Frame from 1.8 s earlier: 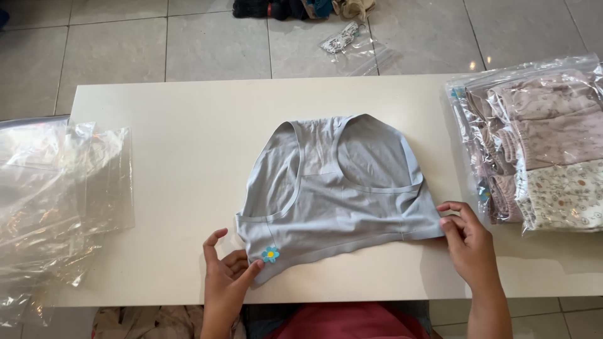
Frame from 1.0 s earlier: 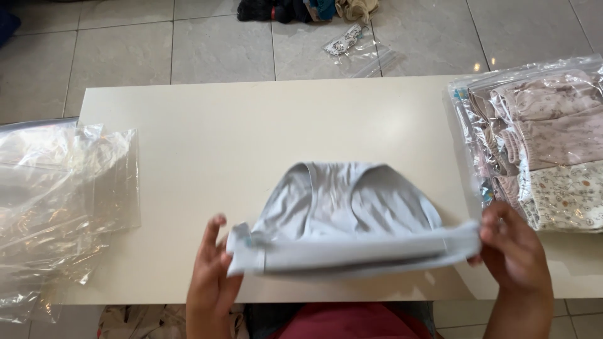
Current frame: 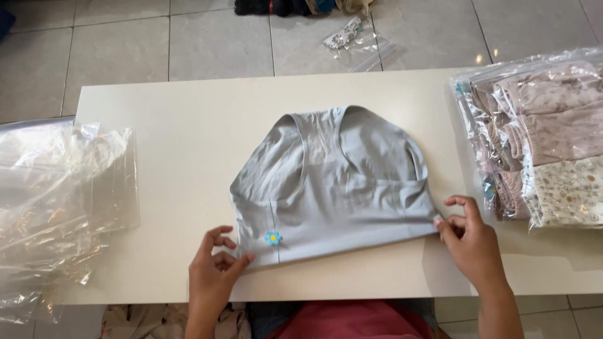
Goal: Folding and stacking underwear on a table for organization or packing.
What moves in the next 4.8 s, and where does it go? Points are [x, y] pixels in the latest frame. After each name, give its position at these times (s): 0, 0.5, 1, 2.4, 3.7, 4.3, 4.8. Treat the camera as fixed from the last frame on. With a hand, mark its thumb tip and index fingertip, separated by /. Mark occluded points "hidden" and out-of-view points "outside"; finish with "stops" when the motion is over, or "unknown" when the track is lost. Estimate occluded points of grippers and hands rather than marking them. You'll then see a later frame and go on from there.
light blue-gray underwear with flower tag: [330, 188] [324, 187] [325, 192] [333, 191] [326, 210] [331, 206] [331, 205]
left hand: [249, 255]/[234, 233] [387, 204]/[389, 198] [408, 171]/[403, 172] [364, 195]/[350, 152] [309, 190]/[298, 175] [312, 187]/[304, 175] [283, 165]/[285, 150]
right hand: [437, 221]/[445, 207] [426, 214]/[432, 209] [429, 216]/[434, 211] [399, 156]/[400, 152] [332, 177]/[333, 169] [343, 186]/[353, 180] [368, 160]/[369, 152]

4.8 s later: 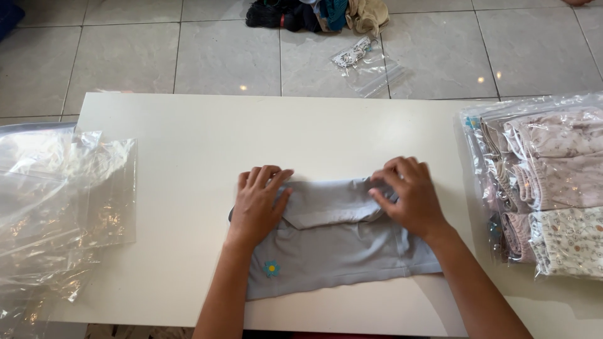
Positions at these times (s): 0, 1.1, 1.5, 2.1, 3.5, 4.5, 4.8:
light blue-gray underwear with flower tag: [334, 235] [338, 236] [338, 236] [341, 235] [345, 255] [335, 247] [344, 238]
left hand: [288, 191]/[291, 175] [303, 207]/[303, 208] [286, 199]/[286, 186] [266, 190]/[267, 189] [293, 260]/[292, 257] [344, 300]/[319, 252] [369, 321]/[342, 261]
right hand: [375, 190]/[376, 183] [377, 195]/[375, 197] [396, 190]/[383, 182] [407, 173]/[405, 172] [427, 228]/[415, 223] [378, 200]/[390, 165] [371, 165]/[373, 129]

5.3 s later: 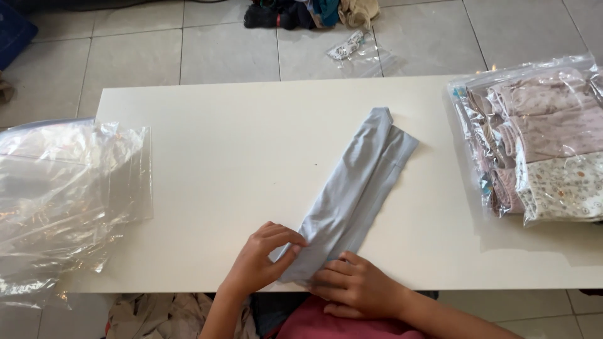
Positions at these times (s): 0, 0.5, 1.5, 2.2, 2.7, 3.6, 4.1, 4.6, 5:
light blue-gray underwear with flower tag: [351, 198] [365, 185] [367, 185] [366, 185] [368, 185] [380, 177] [372, 196] [344, 188] [342, 189]
left hand: [299, 246]/[306, 248] [317, 228]/[298, 184] [327, 195]/[299, 158] [333, 200]/[333, 200] [338, 197]/[340, 199] [348, 203]/[334, 165] [358, 255]/[362, 238] [265, 218]/[266, 215] [281, 204]/[285, 191]
right hand: [321, 308]/[311, 290] [375, 218]/[373, 216] [377, 218]/[375, 209] [379, 221]/[376, 214] [367, 245]/[358, 243] [401, 203]/[417, 175] [420, 198]/[404, 187] [412, 176]/[406, 167] [416, 182]/[412, 178]

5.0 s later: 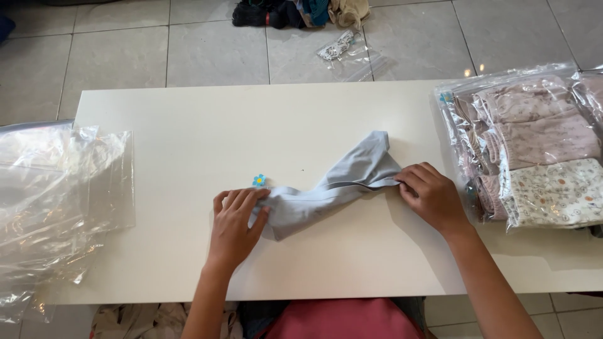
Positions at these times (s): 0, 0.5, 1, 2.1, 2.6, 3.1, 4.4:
light blue-gray underwear with flower tag: [328, 191] [322, 192] [315, 191] [322, 133] [312, 182] [311, 191] [310, 201]
left hand: [265, 208]/[270, 194] [248, 214]/[247, 204] [221, 200]/[219, 201] [198, 93]/[187, 110] [238, 231]/[237, 239] [248, 256]/[243, 253] [225, 210]/[216, 186]
right hand: [402, 184]/[397, 179] [397, 195]/[397, 188] [430, 179]/[426, 175] [465, 85]/[457, 90] [410, 211]/[406, 207] [393, 210]/[396, 204] [312, 224]/[309, 218]

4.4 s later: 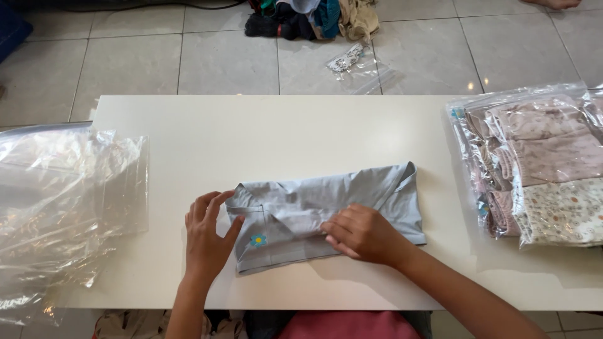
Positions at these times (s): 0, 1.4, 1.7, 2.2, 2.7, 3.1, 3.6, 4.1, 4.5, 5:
light blue-gray underwear with flower tag: [325, 212] [326, 214] [340, 211] [349, 208] [350, 207] [370, 202] [369, 205] [380, 200] [396, 207] [398, 201]
left hand: [240, 218]/[233, 194] [244, 236]/[241, 238] [315, 231]/[305, 211] [301, 239]/[299, 234] [301, 233]/[299, 230] [353, 221]/[355, 212] [341, 233]/[323, 208] [359, 231]/[328, 191] [382, 234]/[381, 212] [397, 248]/[403, 230]
right hand: [327, 235]/[324, 229] [337, 227]/[335, 230] [344, 220]/[338, 213] [329, 232]/[329, 206] [343, 214]/[337, 210] [360, 213]/[363, 197] [368, 217]/[374, 188] [361, 215]/[364, 208] [402, 226]/[405, 202] [416, 223]/[427, 198]

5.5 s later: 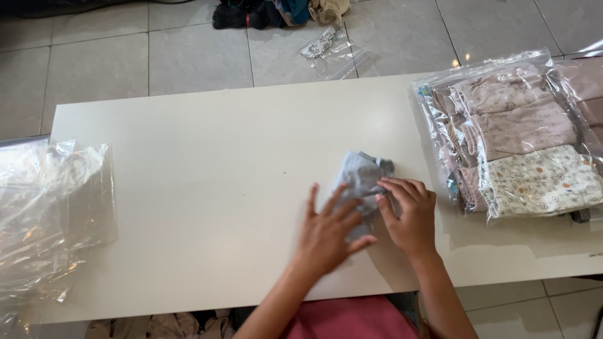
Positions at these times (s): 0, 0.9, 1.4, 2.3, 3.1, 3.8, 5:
light blue-gray underwear with flower tag: [364, 184] [318, 193] [315, 189] [313, 196] [385, 146] [370, 131] [348, 171]
left hand: [381, 243]/[363, 221] [326, 221]/[327, 220] [353, 216]/[351, 197] [341, 235]/[329, 198] [255, 259]/[240, 239] [255, 259]/[241, 243] outside
right hand: [378, 196]/[379, 181] [357, 194]/[355, 198] [369, 200]/[368, 196] [333, 182]/[320, 165] [352, 127]/[363, 98] [348, 131]/[348, 99] [299, 215]/[278, 190]

